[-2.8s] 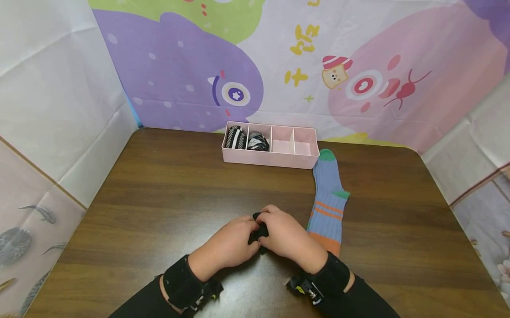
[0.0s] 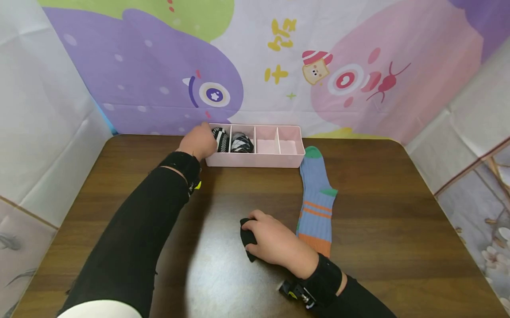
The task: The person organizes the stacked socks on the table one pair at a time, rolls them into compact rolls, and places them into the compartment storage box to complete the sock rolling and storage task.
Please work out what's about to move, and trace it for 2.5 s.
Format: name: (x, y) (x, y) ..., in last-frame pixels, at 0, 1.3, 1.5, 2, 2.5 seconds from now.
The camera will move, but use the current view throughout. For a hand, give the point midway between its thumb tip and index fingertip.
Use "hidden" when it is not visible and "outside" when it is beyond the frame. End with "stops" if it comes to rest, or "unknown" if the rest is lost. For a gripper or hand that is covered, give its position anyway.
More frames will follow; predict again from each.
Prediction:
black rolled socks: (249, 238) (247, 238) (247, 238) (250, 228) (269, 163)
right hand: (242, 234) (241, 233) (242, 232) (246, 223) (262, 168)

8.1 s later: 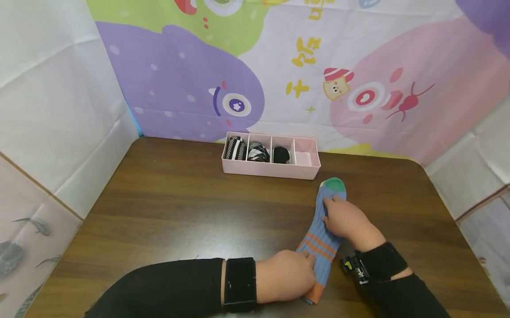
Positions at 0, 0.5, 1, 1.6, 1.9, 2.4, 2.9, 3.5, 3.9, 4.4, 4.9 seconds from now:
blue socks with orange stripes and green toe: (322, 235) (309, 236) (297, 236) (282, 236) (276, 236) (271, 233) (268, 231) (265, 229) (269, 225) stops
left hand: (302, 275) (291, 277) (282, 278) (273, 277) (270, 277) (265, 275) (262, 267) (263, 264) (267, 273) (268, 277) (263, 272)
right hand: (318, 205) (306, 207) (291, 206) (275, 205) (267, 204) (263, 202) (260, 199) (261, 218) (267, 255) (268, 267) (266, 280)

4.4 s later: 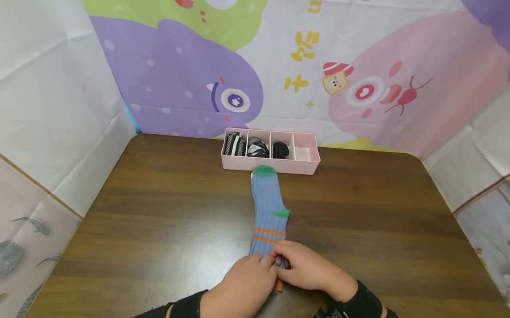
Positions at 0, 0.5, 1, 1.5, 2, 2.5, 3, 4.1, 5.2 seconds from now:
left hand: (269, 272) (264, 267) (264, 266) (264, 266) (263, 263) (262, 262) (259, 261) (259, 258) (258, 257)
right hand: (269, 262) (268, 275) (271, 274) (270, 267) (270, 267) (268, 265) (267, 265) (270, 259) (269, 260)

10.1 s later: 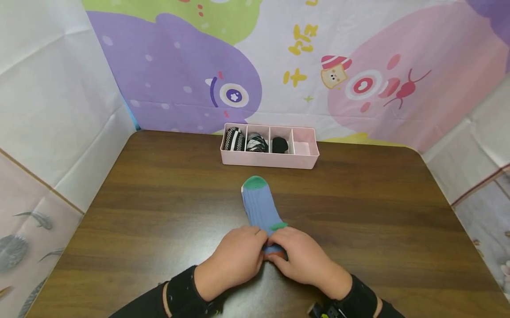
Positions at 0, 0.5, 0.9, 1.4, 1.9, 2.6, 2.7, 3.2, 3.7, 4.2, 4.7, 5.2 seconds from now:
blue socks with orange stripes and green toe: (265, 220) (265, 221) (266, 222) (270, 224) (271, 224) (269, 226) (268, 225) (268, 224) (268, 225) (267, 229) stops
right hand: (262, 248) (266, 246) (267, 252) (268, 249) (271, 245) (267, 245) (268, 242) (269, 237) (266, 243) (266, 239) (264, 247) (263, 239)

